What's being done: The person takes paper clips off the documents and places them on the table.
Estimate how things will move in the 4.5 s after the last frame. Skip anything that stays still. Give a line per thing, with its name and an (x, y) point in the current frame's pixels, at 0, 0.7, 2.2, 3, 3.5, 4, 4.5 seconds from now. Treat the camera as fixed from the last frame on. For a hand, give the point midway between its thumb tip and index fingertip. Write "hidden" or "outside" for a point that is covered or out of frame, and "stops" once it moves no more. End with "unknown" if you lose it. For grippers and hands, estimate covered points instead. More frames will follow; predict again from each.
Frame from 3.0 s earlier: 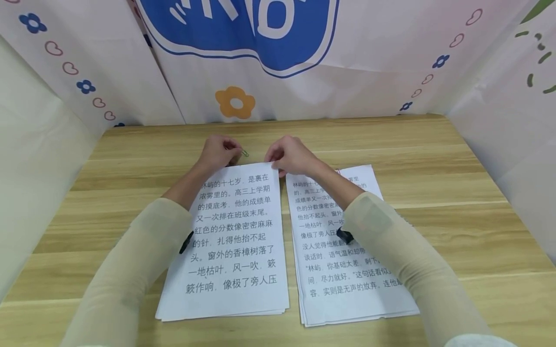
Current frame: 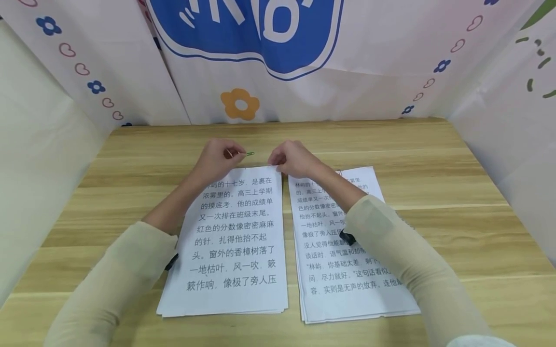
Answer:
left hand: (237, 156) (258, 165) (283, 170) (288, 174) (288, 174) (288, 171) (288, 168)
right hand: (266, 168) (281, 163) (332, 162) (348, 164) (351, 170) stops

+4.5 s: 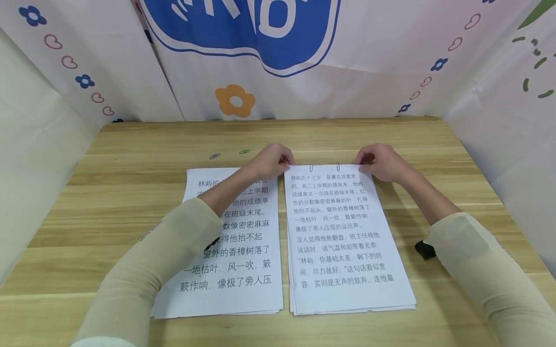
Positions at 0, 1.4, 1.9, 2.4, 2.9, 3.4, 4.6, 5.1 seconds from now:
small-print paper stack: (341, 234) (340, 224) stops
left hand: (284, 167) (286, 161) (287, 158) (292, 157) (299, 155) stops
right hand: (351, 167) (354, 157) (355, 155) (356, 154) (356, 154) (353, 153) stops

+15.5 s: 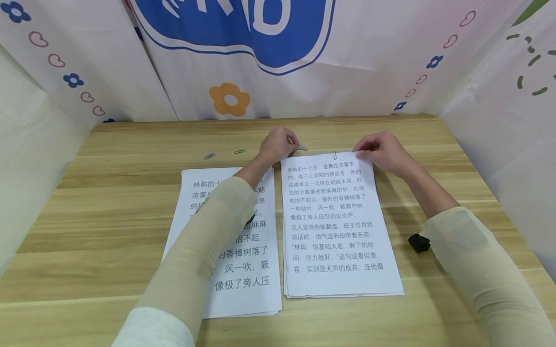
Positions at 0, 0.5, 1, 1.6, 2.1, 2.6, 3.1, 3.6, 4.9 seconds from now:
left hand: (290, 148) (290, 148) (291, 148) (290, 157) (286, 159) (285, 160) stops
right hand: (348, 153) (348, 154) (348, 154) (350, 153) (350, 154) (349, 155) (345, 155) (337, 154) (326, 156)

